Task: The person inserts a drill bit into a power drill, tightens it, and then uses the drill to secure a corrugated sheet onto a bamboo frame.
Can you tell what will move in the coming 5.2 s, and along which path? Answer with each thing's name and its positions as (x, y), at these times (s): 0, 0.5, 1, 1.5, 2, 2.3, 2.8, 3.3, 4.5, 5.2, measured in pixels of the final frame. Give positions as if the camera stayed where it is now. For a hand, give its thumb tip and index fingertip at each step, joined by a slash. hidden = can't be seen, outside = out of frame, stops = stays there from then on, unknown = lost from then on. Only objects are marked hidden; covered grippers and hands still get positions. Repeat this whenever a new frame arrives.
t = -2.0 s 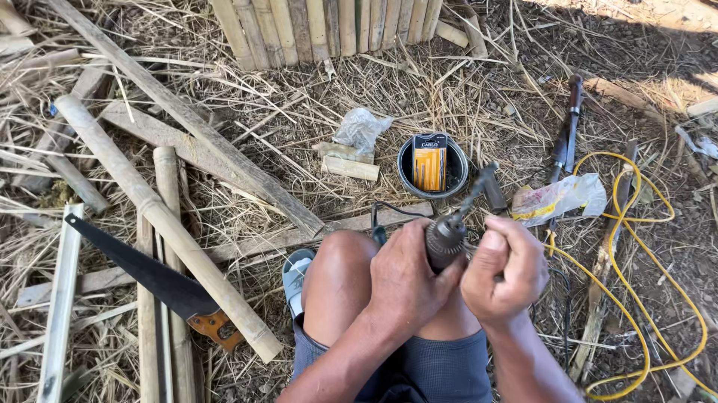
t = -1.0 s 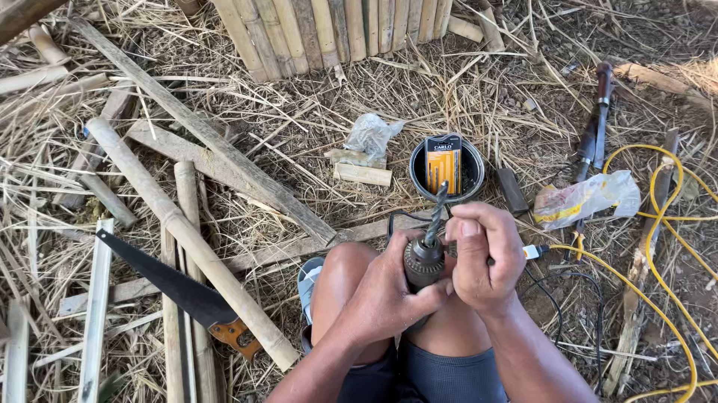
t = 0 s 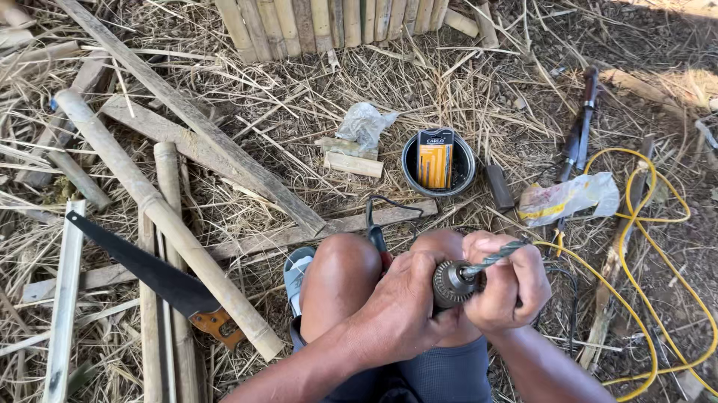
dark green power drill with bit: (444, 287) (456, 283) (443, 256) (408, 251) (408, 266) (410, 274) (406, 276) (408, 277) (372, 233) (359, 234)
small metal chuck key: hidden hidden hidden (492, 241) (471, 239) (437, 232) (435, 236) hidden (474, 213) (457, 204)
left hand: (453, 312)/(449, 252) (460, 306)/(452, 255) (459, 268)/(433, 227) (447, 237)/(403, 222) (423, 257)/(422, 234) (434, 281)/(427, 245) (427, 280)/(432, 233) (431, 265)/(431, 235) (365, 206)/(355, 180) (312, 204)/(323, 186)
right hand: (495, 250)/(488, 243) (503, 243)/(492, 241) (493, 218)/(489, 202) (513, 215)/(507, 202) (487, 209)/(479, 199) (454, 202)/(444, 191) (453, 212)/(450, 200) (444, 199)/(438, 188) (481, 215)/(476, 203) (455, 210)/(456, 201)

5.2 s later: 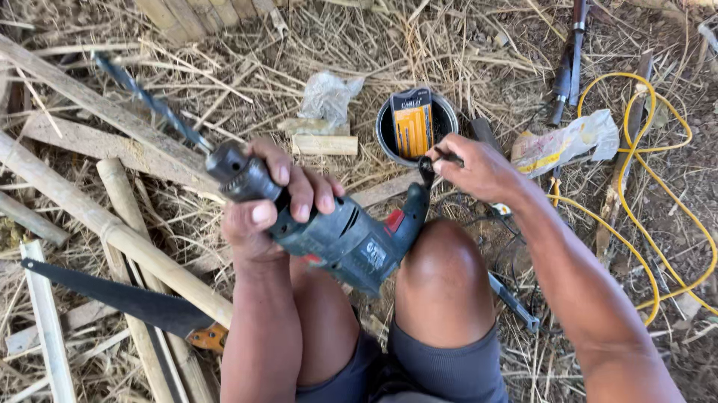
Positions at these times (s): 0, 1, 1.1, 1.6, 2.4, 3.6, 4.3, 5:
dark green power drill with bit: (331, 233) (344, 232) (346, 239) (345, 243) (342, 241) (365, 194) (320, 199) (364, 63)
yellow extension cord with plug: (632, 151) (632, 151) (632, 151) (632, 151) (632, 151) (629, 238) (620, 249) (526, 189)
left hand: (266, 211)/(277, 182) (303, 197)/(313, 164) (307, 199)/(318, 166) (313, 217)/(322, 181) (315, 224)/(322, 186) (344, 176)/(328, 161) (286, 177)/(275, 161) outside
right hand: (437, 167)/(436, 156) (444, 173)/(438, 167) (459, 176)/(449, 175) (451, 170)/(449, 165) (446, 166)/(444, 161) (502, 196)/(504, 191) (530, 204)/(553, 210) (399, 201)/(384, 106)

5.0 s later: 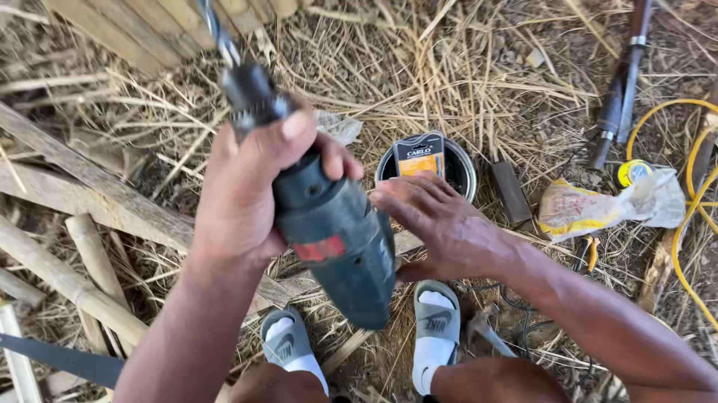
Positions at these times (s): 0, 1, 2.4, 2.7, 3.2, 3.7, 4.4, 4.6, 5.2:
dark green power drill with bit: (325, 229) (352, 121) outside (663, 99) (527, 25) outside outside outside outside
corrugated split-bamboo panel: (157, 28) (157, 28) outside outside outside outside outside outside outside
left hand: (291, 118)/(295, 120) (287, 29)/(337, 77) outside outside outside outside outside outside outside
right hand: (395, 285)/(376, 193) (424, 292)/(457, 119) (698, 98)/(695, 99) (627, 115)/(642, 125) (541, 32)/(564, 34) outside outside/(535, 0) outside outside

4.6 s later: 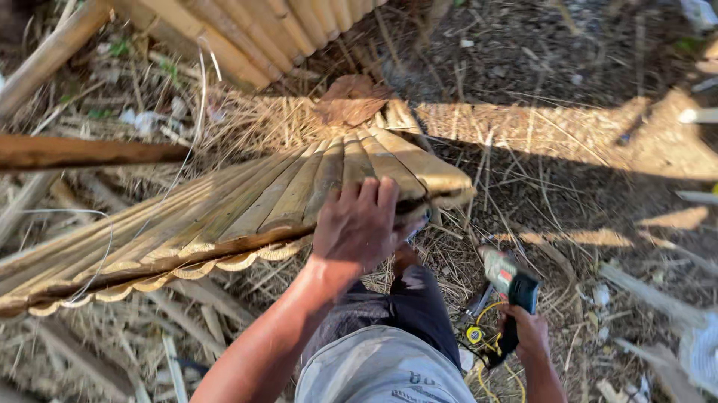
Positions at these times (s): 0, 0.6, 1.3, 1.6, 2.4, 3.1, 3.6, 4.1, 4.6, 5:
dark green power drill with bit: (510, 280) (544, 318) (494, 295) (491, 292) (476, 292) (463, 291) (474, 296) (475, 285) (468, 272) (468, 272)
corrugated split-bamboo panel: (258, 218) (254, 239) (256, 229) (243, 235) (261, 217) (267, 199) (258, 205) (261, 205) (254, 206) (258, 200)
left hand: (423, 229)/(386, 191) (443, 199)/(412, 161) (444, 189)/(408, 137) (448, 182)/(406, 139) (454, 168)/(408, 140) (432, 161)/(392, 127) (440, 162)/(393, 139) (450, 161)/(400, 132) (442, 151)/(397, 125) (441, 148)/(395, 126)
right hand: (506, 308)/(503, 310) (532, 383)/(530, 347) (499, 363)/(495, 351) (498, 358)/(492, 346) (480, 359)/(481, 349) (473, 364)/(475, 345) (480, 364)/(479, 348) (474, 347)/(478, 337) (468, 329)/(470, 324) (465, 327)/(466, 319)

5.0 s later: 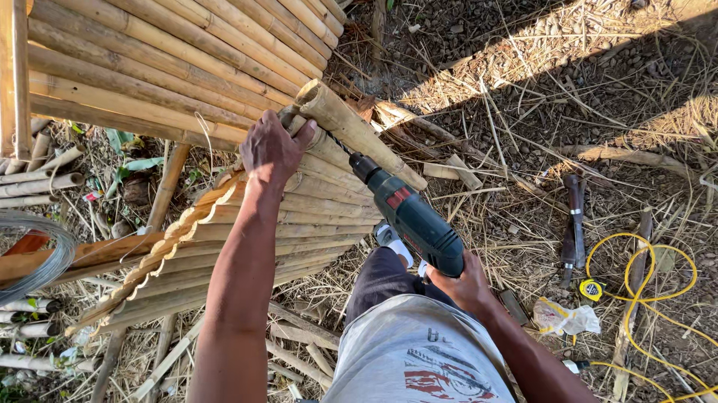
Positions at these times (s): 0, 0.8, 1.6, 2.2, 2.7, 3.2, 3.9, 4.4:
dark green power drill with bit: (413, 219) (415, 227) (455, 211) (447, 205) (431, 218) (427, 219) (433, 213) (434, 213)
corrugated split-bamboo panel: (230, 229) (219, 214) (188, 197) (228, 244) (231, 251) (222, 248) (234, 244) (234, 252)
left hand: (317, 126)/(277, 128) (312, 113)/(275, 115) (315, 115)/(278, 103) (323, 142)/(289, 129) (320, 146)/(284, 132) (322, 141)/(280, 127) (321, 136)/(282, 119) (328, 135)/(288, 127)
right hand: (428, 271)/(430, 264) (431, 273)/(437, 267) (435, 250)/(439, 239) (449, 245)/(449, 229) (443, 271)/(444, 261) (440, 270)/(443, 265) (443, 266)/(445, 254) (445, 268)/(446, 253)

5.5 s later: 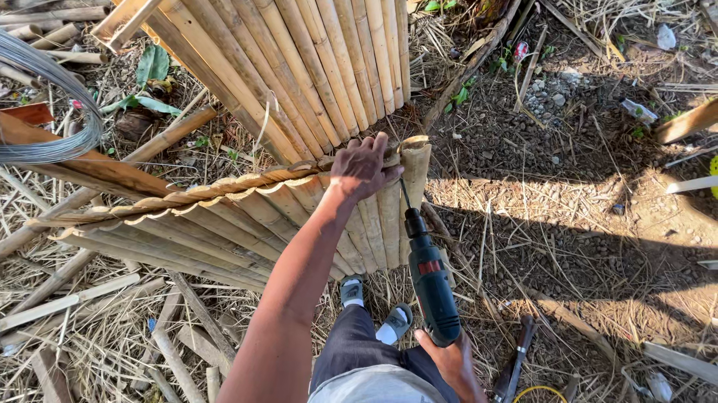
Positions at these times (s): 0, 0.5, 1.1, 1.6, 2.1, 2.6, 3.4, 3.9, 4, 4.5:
dark green power drill with bit: (432, 283) (431, 287) (434, 287) (433, 285) (429, 294) (435, 339) (441, 349) (439, 347) (442, 339) (429, 301)
corrugated split-bamboo panel: (264, 224) (259, 222) (260, 228) (267, 223) (262, 216) (287, 189) (294, 176) (281, 178) (284, 179) (283, 226)
left hand: (406, 172)/(377, 149) (406, 169)/(382, 151) (408, 168)/(381, 147) (408, 168)/(383, 149) (403, 181)/(383, 152) (399, 197)/(381, 162) (378, 199)/(373, 176) (402, 193)/(393, 153) (406, 196)/(398, 150) (406, 190)/(392, 152)
right hand: (419, 335)/(428, 330) (420, 334)/(426, 324) (424, 333)/(430, 332) (423, 331)/(428, 324) (422, 335)/(428, 332) (411, 328)/(420, 323) (409, 322)/(425, 306) (425, 366)/(447, 337) (427, 359)/(444, 334) (426, 344)/(433, 332)

